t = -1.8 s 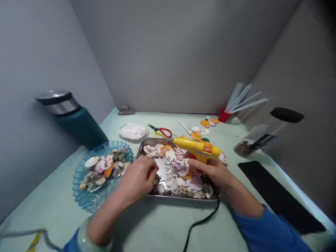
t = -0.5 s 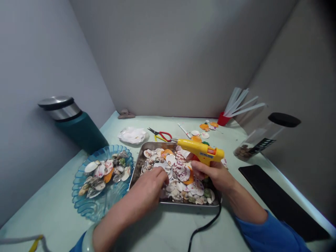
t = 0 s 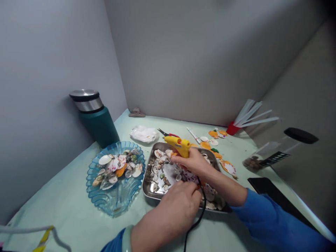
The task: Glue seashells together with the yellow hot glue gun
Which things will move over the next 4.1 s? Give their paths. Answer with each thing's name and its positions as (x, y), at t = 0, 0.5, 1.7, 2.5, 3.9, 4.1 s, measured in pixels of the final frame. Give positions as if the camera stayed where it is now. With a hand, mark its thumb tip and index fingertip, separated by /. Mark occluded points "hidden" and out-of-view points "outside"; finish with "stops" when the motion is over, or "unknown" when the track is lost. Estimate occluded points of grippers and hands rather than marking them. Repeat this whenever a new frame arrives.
yellow hot glue gun: (180, 145) (167, 150) (219, 164) (207, 167) stops
left hand: (195, 200)/(197, 203) (174, 196)/(182, 201) (197, 176)/(199, 180) (168, 176)/(165, 183) (158, 177)/(160, 179) (161, 182)/(162, 184)
right hand: (172, 157)/(173, 156) (166, 162)/(166, 154) (206, 176)/(203, 168) (197, 176)/(198, 174) (200, 178)/(198, 175) (200, 178)/(197, 174)

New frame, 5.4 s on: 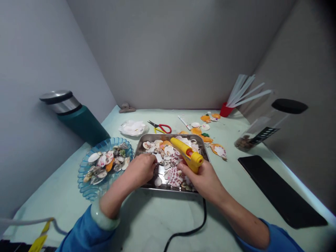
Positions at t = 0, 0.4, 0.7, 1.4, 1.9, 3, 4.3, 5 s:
yellow hot glue gun: (188, 154) (188, 154) (188, 154) (188, 154) (188, 153) (188, 154) (186, 156) (178, 148)
left hand: (154, 163)/(156, 165) (157, 158)/(158, 159) (151, 165)/(155, 163) (152, 166)/(154, 166) (158, 164)/(160, 166) (153, 163)/(153, 166) (165, 171)/(170, 171) (159, 167)/(163, 166)
right hand: (180, 164)/(180, 161) (180, 164)/(180, 161) (180, 164)/(180, 161) (180, 164)/(180, 160) (180, 164)/(180, 160) (180, 164)/(180, 160) (175, 166)/(176, 160) (166, 161)/(169, 158)

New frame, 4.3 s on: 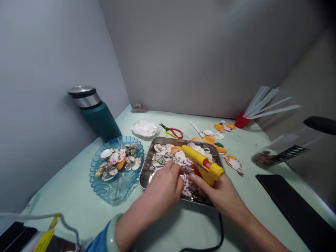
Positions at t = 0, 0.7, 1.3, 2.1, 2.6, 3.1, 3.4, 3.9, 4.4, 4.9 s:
yellow hot glue gun: (203, 165) (192, 155) (186, 158) (206, 158) (209, 162) (207, 157) (198, 156) (199, 153) (202, 155) (202, 155)
small grey seashell: hidden hidden hidden hidden hidden (176, 176) (179, 176) (178, 170) stops
left hand: (179, 178)/(183, 179) (173, 173)/(177, 172) (170, 164)/(169, 159) (163, 172)/(171, 171) (169, 181)/(171, 186) (181, 174)/(176, 171) (181, 175)/(176, 172) (181, 172)/(177, 169) (182, 173)/(177, 170) (180, 170)/(178, 169)
right hand: (191, 174)/(191, 167) (180, 168)/(183, 164) (176, 172)/(181, 170) (193, 169)/(194, 168) (194, 170)/(196, 172) (188, 169)/(188, 164) (182, 169)/(183, 167) (183, 164)/(185, 159) (185, 163)/(188, 161) (186, 164)/(187, 164)

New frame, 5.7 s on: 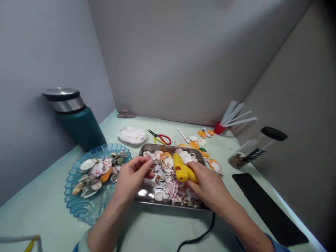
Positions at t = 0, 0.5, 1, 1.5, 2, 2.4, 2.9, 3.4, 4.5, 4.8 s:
yellow hot glue gun: (183, 170) (177, 173) (207, 183) (207, 183) (207, 183) (207, 183) (207, 183) (207, 183) (198, 169) (187, 187)
small grey seashell: (153, 161) (151, 161) (147, 159) (147, 159) (156, 163) (162, 167) (163, 168) (155, 163) stops
left hand: (154, 162)/(153, 165) (151, 160)/(151, 163) (149, 159)/(148, 161) (148, 159)/(147, 160) (157, 164)/(155, 165) (163, 168)/(161, 168) (163, 169)/(162, 169) (156, 163)/(153, 164) stops
right hand: (190, 178)/(185, 169) (183, 177)/(183, 171) (158, 175)/(160, 176) (159, 174)/(159, 177) (168, 170)/(166, 169) (169, 169)/(166, 167) (171, 170)/(167, 167) (174, 166)/(167, 162) (187, 178)/(185, 171) (178, 191)/(177, 188)

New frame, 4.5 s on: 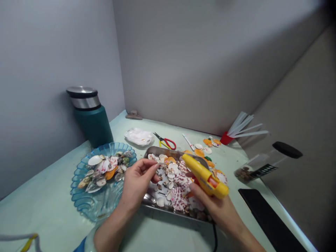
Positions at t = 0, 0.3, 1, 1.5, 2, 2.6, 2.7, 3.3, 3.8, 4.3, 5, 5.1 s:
yellow hot glue gun: (205, 176) (192, 195) (187, 195) (186, 196) (188, 196) (185, 198) (185, 198) (182, 200) stops
right hand: (193, 185)/(191, 177) (182, 197)/(181, 195) (185, 201)/(180, 187) (185, 201)/(180, 187) (185, 203)/(179, 188) (184, 204)/(180, 189) (184, 203)/(180, 189) (181, 204)/(179, 187) (184, 202)/(180, 187) (184, 203)/(181, 188) (182, 204)/(180, 187) (182, 204)/(179, 187)

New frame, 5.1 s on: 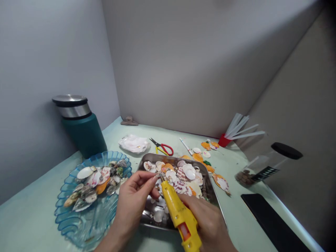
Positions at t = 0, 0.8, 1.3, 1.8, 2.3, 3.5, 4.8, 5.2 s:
yellow hot glue gun: (180, 215) (181, 213) (180, 213) (188, 201) (197, 193) hidden (196, 197) (196, 197)
small grey seashell: (158, 175) (157, 174) (156, 174) (155, 173) (149, 171) (152, 175) (167, 184) (167, 186)
small cream and brown seashell: hidden hidden hidden hidden hidden (176, 177) (171, 184) (171, 185)
left hand: (159, 176)/(156, 177) (156, 175)/(153, 176) (156, 175)/(153, 177) (153, 174)/(151, 175) (147, 170)/(146, 171) (151, 174)/(150, 176) (164, 189)/(166, 187) (164, 191)/(166, 190)
right hand: (180, 220)/(177, 199) (181, 217)/(178, 198) (182, 216)/(179, 197) (197, 210)/(188, 194) (205, 204)/(201, 189) (178, 176)/(174, 175) (176, 188)/(172, 185) (176, 189)/(172, 187)

